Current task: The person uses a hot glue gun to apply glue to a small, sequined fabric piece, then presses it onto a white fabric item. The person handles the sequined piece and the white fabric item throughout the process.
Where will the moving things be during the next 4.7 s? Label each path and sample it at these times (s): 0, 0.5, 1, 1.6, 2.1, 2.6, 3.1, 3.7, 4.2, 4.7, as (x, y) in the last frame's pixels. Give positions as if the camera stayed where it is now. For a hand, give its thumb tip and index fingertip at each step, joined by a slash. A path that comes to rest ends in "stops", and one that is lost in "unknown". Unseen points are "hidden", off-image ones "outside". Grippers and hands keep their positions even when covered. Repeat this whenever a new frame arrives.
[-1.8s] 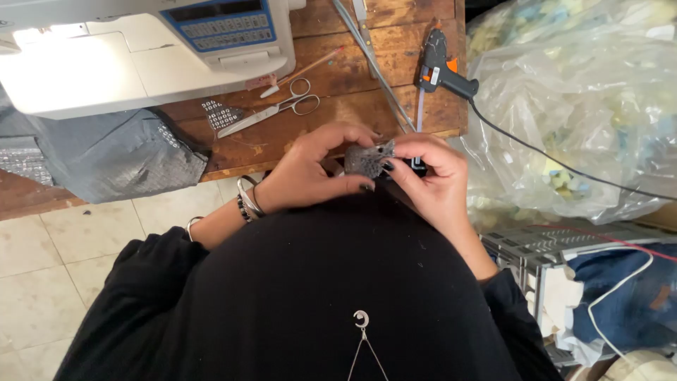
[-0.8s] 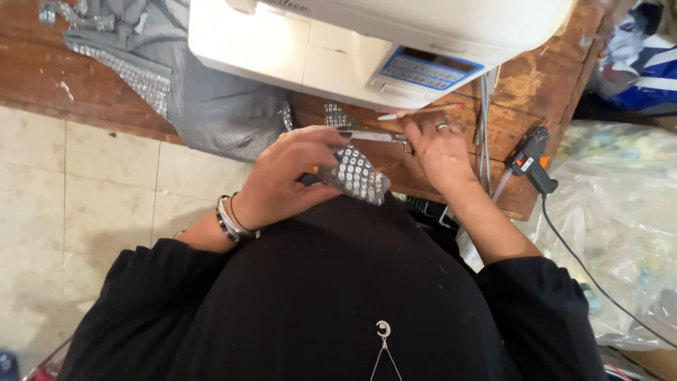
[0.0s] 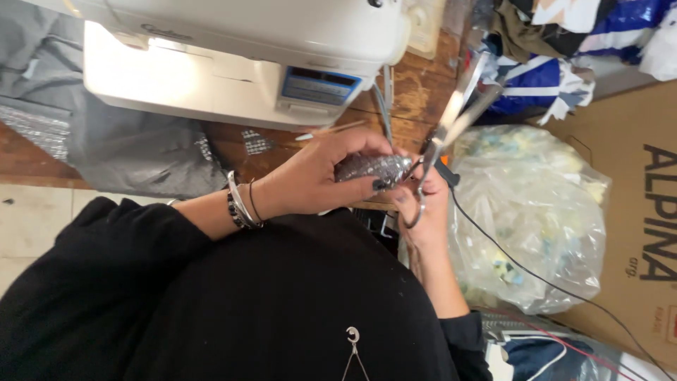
small silver sequined fabric piece: (376, 169) (395, 166) (414, 163) (417, 169) (417, 174) (412, 177) (407, 191) (395, 194) (357, 199) (363, 212)
silver metal scissors: (439, 140) (490, 175) (422, 204) (428, 204) (428, 209) (427, 210) (426, 216) (427, 215) (373, 168) (380, 170)
left hand: (384, 184)/(394, 150) (393, 172)/(399, 147) (413, 170)/(419, 155) (416, 175)/(424, 162) (419, 182)/(427, 166) (416, 185)/(423, 172) (412, 198)/(417, 187) (399, 201)/(407, 186) (357, 209)/(367, 196) (366, 227)/(369, 201)
right hand: (397, 195)/(397, 168) (492, 226)/(436, 192) (409, 250)/(404, 237) (409, 249)/(413, 247) (415, 255)/(413, 247) (408, 255)/(413, 255) (411, 264)/(412, 255) (406, 257)/(408, 255) (388, 197)/(394, 179) (365, 223)/(378, 208)

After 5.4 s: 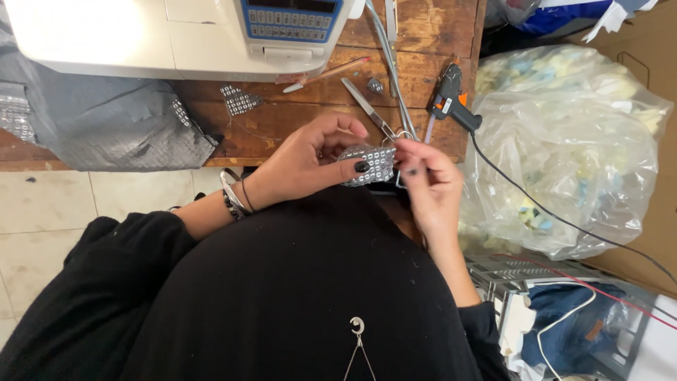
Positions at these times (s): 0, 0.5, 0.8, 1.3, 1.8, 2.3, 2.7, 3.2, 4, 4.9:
small silver sequined fabric piece: (369, 164) (290, 150) (280, 135) (305, 115) (324, 112) (376, 115) (378, 105) (374, 105) (363, 124) (372, 152)
silver metal scissors: (380, 121) (371, 115) (374, 122) (379, 125) (425, 141) (408, 156) (410, 150) (414, 152) (424, 129) (384, 112)
left hand: (364, 167)/(364, 129) (278, 147)/(293, 104) (264, 131)/(280, 95) (304, 123)/(305, 76) (320, 103)/(335, 62) (377, 111)/(391, 82) (383, 103)/(391, 71) (384, 98)/(394, 73) (375, 145)/(396, 100) (375, 167)/(389, 136)
right hand: (401, 158)/(401, 143) (386, 139)/(383, 118) (390, 153)/(387, 130) (394, 159)/(399, 141) (393, 190)/(402, 185) (394, 225)/(381, 193) (388, 210)/(392, 192) (391, 208)/(400, 201) (399, 166)/(405, 169) (395, 165)/(400, 160)

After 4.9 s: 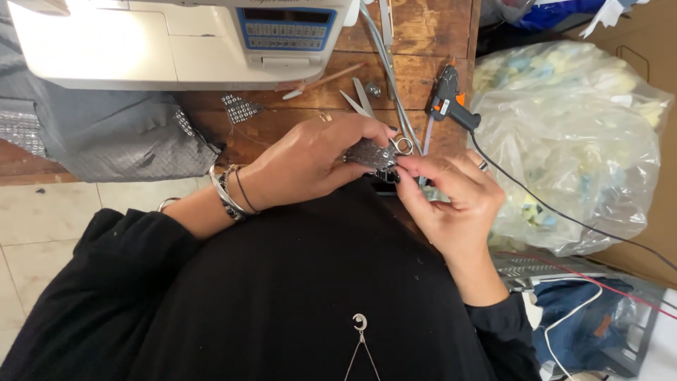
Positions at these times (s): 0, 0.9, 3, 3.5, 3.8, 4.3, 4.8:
small silver sequined fabric piece: (371, 156) (388, 171) (414, 150) (424, 165) (425, 164) (425, 167) (432, 170)
black and orange hot glue gun: (446, 99) (446, 99) (517, 220) (480, 225) (482, 225) (498, 240) (486, 246)
left hand: (375, 170)/(387, 139) (390, 189)/(404, 158) (409, 162)/(417, 140) (417, 176)/(432, 156) (415, 173)/(428, 158) (419, 177)/(429, 157) (425, 182)/(439, 159)
right hand: (395, 167)/(399, 163) (411, 183)/(416, 181) (506, 255)/(510, 240) (477, 246)/(469, 224) (477, 240)/(465, 243) (490, 257)/(479, 239) (478, 267)/(475, 248)

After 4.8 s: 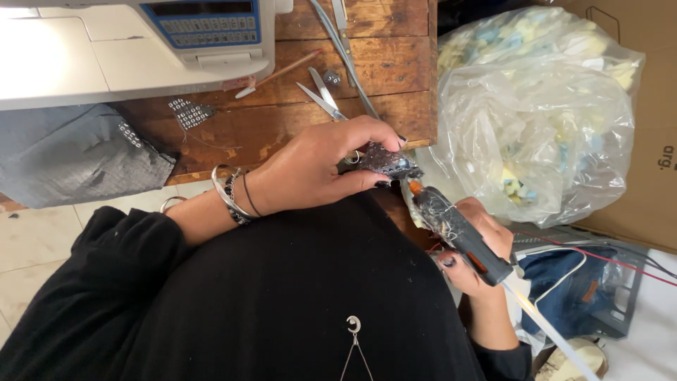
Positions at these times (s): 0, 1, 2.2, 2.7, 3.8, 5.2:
small silver sequined fabric piece: (387, 163) (375, 169) (371, 169) (379, 175) (370, 193) (363, 208)
black and orange hot glue gun: (458, 233) (449, 240) (423, 228) (472, 216) (453, 178) (427, 167)
left hand: (382, 176)/(393, 151) (366, 178)/(382, 149) (361, 174)/(377, 166) (371, 183)/(382, 158) (374, 195)/(374, 180) (369, 200)/(367, 185)
right hand: (446, 258)/(445, 236) (428, 249)/(442, 221) (445, 216)/(439, 216) (448, 232)/(453, 202) (409, 186)/(418, 178) (386, 189)/(402, 183)

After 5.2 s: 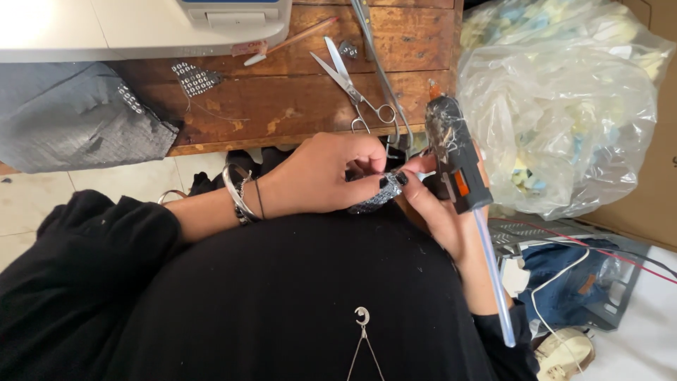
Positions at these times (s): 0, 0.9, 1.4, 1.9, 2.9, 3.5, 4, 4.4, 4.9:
small silver sequined fabric piece: (377, 192) (362, 199) (368, 193) (366, 187) (366, 195) (368, 196) (363, 198) (362, 196) (363, 190)
black and orange hot glue gun: (455, 151) (416, 209) (463, 216) (460, 190) (441, 219) (448, 166) (427, 215) (424, 211) (428, 201)
left hand: (384, 183)/(382, 167) (368, 179)/(370, 171) (370, 180)/(374, 168) (364, 176)/(374, 159) (366, 185)/(381, 175) (368, 187)/(378, 169) (363, 180)/(381, 173) (368, 177)/(377, 169) (369, 173)/(378, 164)
right hand: (403, 173)/(420, 167) (388, 208)/(401, 194) (411, 215)/(417, 199) (431, 214)/(420, 203) (432, 236)/(439, 224) (385, 197)/(390, 178) (391, 217)/(406, 186) (395, 221)/(411, 194) (406, 216)/(411, 186)

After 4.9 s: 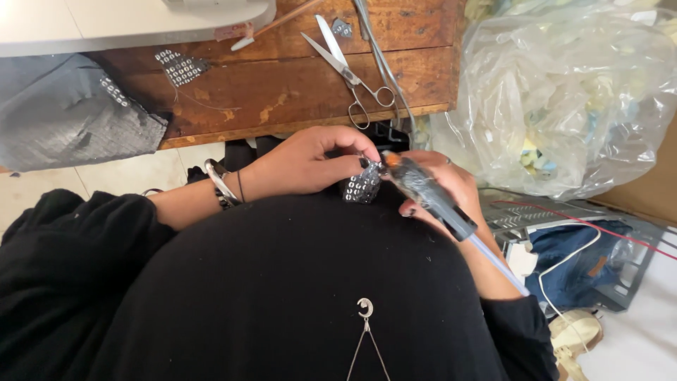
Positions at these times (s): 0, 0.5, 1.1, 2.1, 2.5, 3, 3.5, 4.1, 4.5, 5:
small silver sequined fabric piece: (362, 183) (364, 140) (345, 164) (445, 91) (317, 126) (236, 132) (305, 115) (347, 120) (355, 106) (335, 132)
black and orange hot glue gun: (428, 196) (451, 38) (439, 34) stops
left hand: (367, 166)/(377, 156) (358, 132)/(365, 76) (350, 152)/(353, 105) (308, 191)/(293, 14) (271, 148)/(274, 87) (196, 160)/(143, 111) (255, 173)/(227, 103) (313, 171)/(295, 136) (310, 165)/(298, 107) (290, 156)/(301, 111)
right hand: (406, 210)/(412, 178) (442, 75)/(459, 45) (358, 170)/(356, 140) (479, 115)/(426, 27) (366, 148)/(348, 60) (255, 183)/(324, 65) (363, 139)/(352, 23) (402, 101)/(340, 37) (393, 138)/(391, 28) (349, 166)/(389, 56)

